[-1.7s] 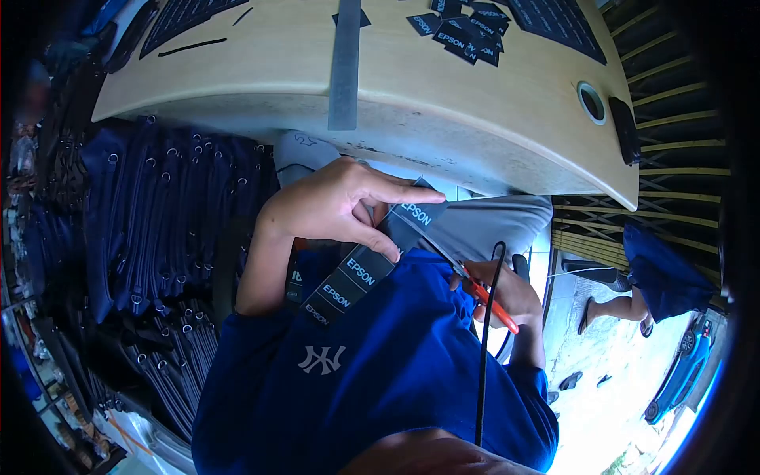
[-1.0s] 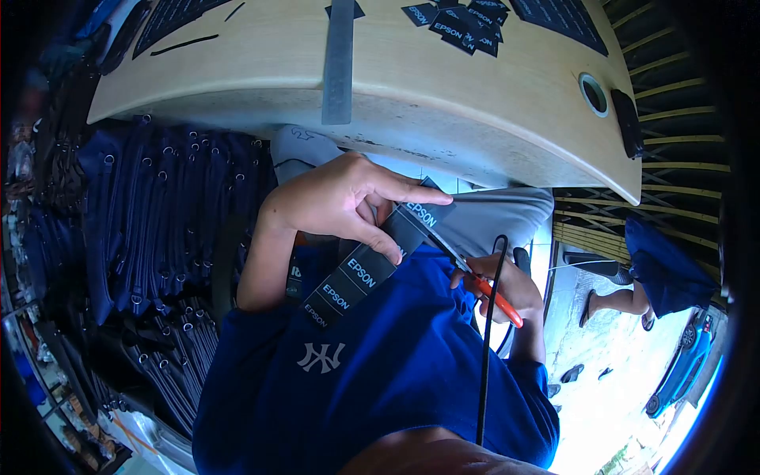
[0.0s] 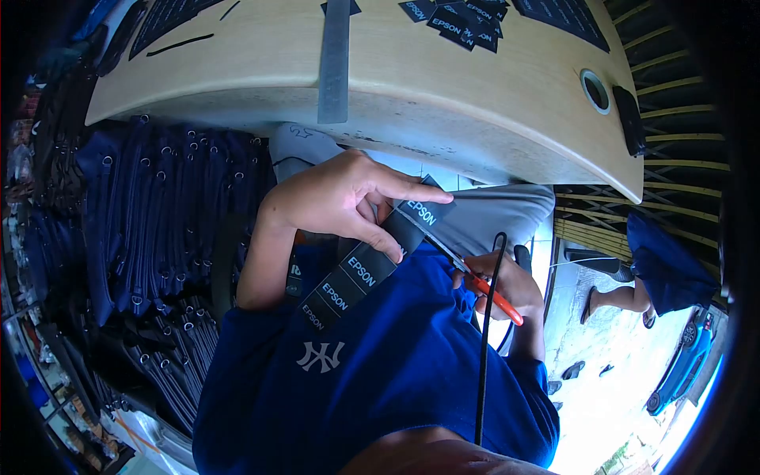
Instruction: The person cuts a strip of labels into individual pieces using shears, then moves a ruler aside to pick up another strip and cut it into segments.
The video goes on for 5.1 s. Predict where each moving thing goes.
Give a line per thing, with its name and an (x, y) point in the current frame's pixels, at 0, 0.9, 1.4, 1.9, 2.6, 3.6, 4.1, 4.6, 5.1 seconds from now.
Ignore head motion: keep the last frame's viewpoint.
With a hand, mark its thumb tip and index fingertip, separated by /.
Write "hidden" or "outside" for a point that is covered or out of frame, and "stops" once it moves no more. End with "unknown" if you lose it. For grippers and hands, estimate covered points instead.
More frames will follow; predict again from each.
orange-handled shears: (462, 265) (462, 256) (484, 223) (504, 158) (510, 163) (455, 262) (455, 253) stops
black EPSON label strip: (366, 265) (368, 233) (422, 60) (454, 124) (458, 152) (370, 206) (377, 224) stops
black EPSON label piece: hidden (419, 156) outside stops
left hand: (396, 262)/(448, 199) (398, 221)/(444, 148) (453, 24)/outside (461, 145)/(475, 16) (440, 185)/(437, 71) (374, 223)/(432, 159) (385, 233)/(450, 176) (383, 235)/(449, 179) (388, 237)/(455, 182)
right hand: (466, 320)/(461, 284) (458, 297)/(472, 290) (472, 262)/(463, 264) (448, 189)/(453, 179) (449, 178)/(462, 182) (460, 317)/(447, 276) (462, 306)/(447, 275) (467, 305)/(448, 273) (470, 302)/(450, 275)

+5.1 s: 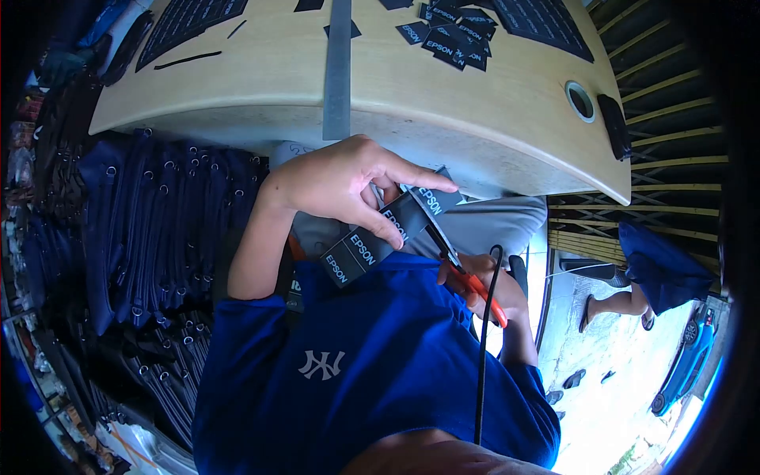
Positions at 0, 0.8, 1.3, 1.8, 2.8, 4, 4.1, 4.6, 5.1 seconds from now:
orange-handled shears: (454, 258) (455, 257) (471, 249) (481, 229) (485, 205) (459, 265) stops
black EPSON label strip: (384, 232) (374, 237) (401, 147) (416, 89) (428, 195) (392, 232) stops
black EPSON label piece: hidden (436, 189) (460, 85) (460, 34) (460, 34) hidden hidden hidden hidden
left hand: (390, 245)/(450, 191) (389, 235)/(449, 183) (425, 137)/(472, 70) (427, 96)/(437, 6) (428, 219)/(446, 165) (382, 254)/(448, 198) stops
right hand: (468, 302)/(448, 282) (454, 294)/(461, 288) (480, 284)/(468, 285) (485, 280)/(451, 243) (451, 229)/(451, 217) (475, 325)/(452, 287) (472, 323)/(452, 287) (464, 311)/(451, 286) (452, 297)/(461, 290)

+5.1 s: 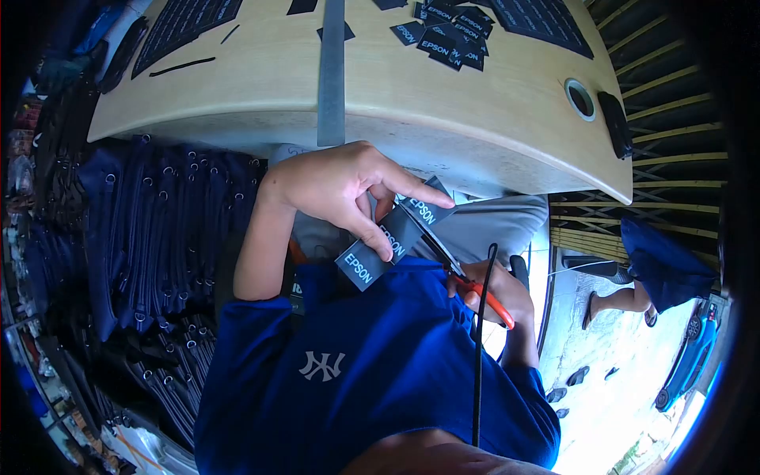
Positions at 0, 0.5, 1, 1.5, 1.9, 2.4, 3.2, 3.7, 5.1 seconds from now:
orange-handled shears: (457, 270) (457, 266) (460, 267) (473, 240) (503, 182) (492, 186) (463, 262) (463, 260) (456, 255)
black EPSON label strip: (389, 237) (387, 235) (399, 172) (404, 37) (444, 189) (441, 187) (411, 202) (430, 216) (422, 210)
black EPSON label piece: hidden (424, 200) (439, 110) (452, 41) stops
left hand: (380, 256)/(447, 203) (378, 252)/(444, 199) (405, 180)/(463, 106) (412, 39)/outside (434, 192)/(466, 109) (431, 209)/(447, 162) (396, 223)/(444, 164) (411, 240)/(463, 190) (402, 231)/(455, 183)
right hand: (452, 301)/(460, 293) (451, 298)/(464, 291) (459, 301)/(464, 302) (466, 290)/(462, 281) (459, 215)/(460, 213) (455, 210)/(451, 211) (466, 316)/(454, 284) (473, 302)/(455, 282) (454, 285)/(468, 291)

